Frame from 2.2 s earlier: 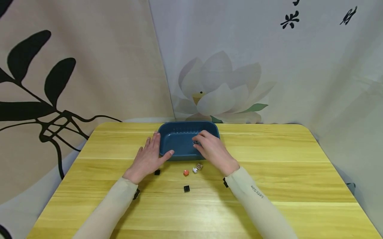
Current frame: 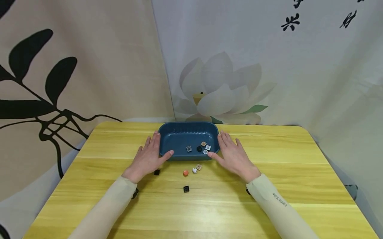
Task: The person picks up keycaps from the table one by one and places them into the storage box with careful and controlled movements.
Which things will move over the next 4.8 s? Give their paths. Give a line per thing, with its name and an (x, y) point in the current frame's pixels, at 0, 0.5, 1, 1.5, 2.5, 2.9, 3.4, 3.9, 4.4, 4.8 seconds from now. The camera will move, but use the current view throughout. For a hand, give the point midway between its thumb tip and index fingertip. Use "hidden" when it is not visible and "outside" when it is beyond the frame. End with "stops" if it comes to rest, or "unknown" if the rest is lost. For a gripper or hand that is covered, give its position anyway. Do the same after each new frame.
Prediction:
black keycap: (157, 173) (157, 173) (157, 173) (157, 173) (157, 174) (156, 173) (162, 160) (172, 145) (179, 139) (178, 140)

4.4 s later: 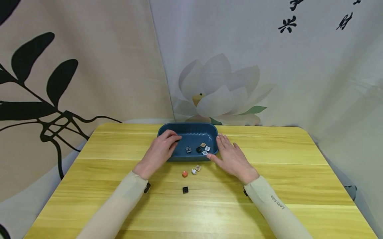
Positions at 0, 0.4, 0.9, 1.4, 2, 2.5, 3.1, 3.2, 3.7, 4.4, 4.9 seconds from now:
black keycap: (185, 190) (185, 190) (185, 190) (185, 190) (185, 190) (185, 190) (185, 190) (185, 190) (185, 188) (183, 179) (184, 159)
left hand: (176, 141) (177, 142) (176, 143) (177, 137) (187, 163) (194, 185) (193, 198) (192, 198) (184, 193) (180, 183) (181, 167)

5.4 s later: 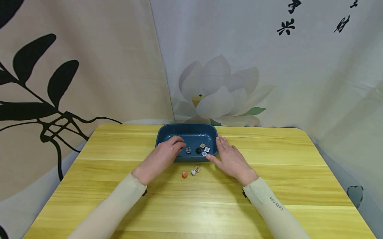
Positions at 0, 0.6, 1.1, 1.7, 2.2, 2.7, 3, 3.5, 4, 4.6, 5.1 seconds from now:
left hand: (180, 149) (177, 144) (177, 146) (178, 140) (179, 150) (185, 167) (188, 176) (187, 178) (177, 179) (176, 178) (177, 168)

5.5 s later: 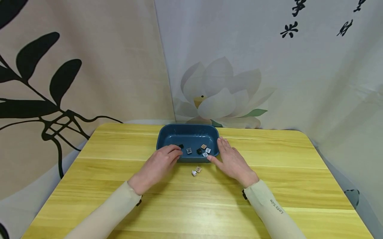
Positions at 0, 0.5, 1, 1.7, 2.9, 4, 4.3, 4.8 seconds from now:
left hand: (178, 157) (178, 147) (179, 146) (183, 144) (196, 164) (197, 173) (195, 172) (193, 171)

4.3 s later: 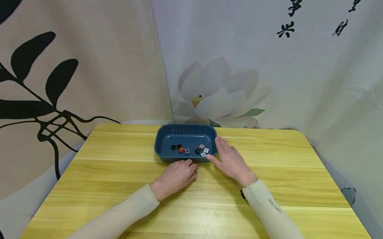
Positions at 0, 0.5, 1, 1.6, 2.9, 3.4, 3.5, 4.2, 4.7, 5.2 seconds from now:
left hand: (193, 172) (191, 170) (187, 172) (182, 167) (172, 147) (173, 147) (173, 147) (183, 148) (194, 164) (205, 181)

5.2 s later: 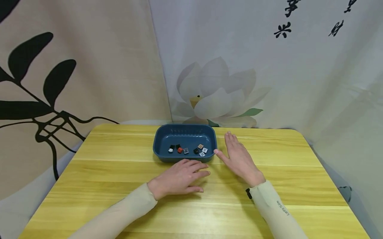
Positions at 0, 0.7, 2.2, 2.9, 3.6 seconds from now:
left hand: (203, 181) (195, 177) (180, 161) (175, 149) (176, 150)

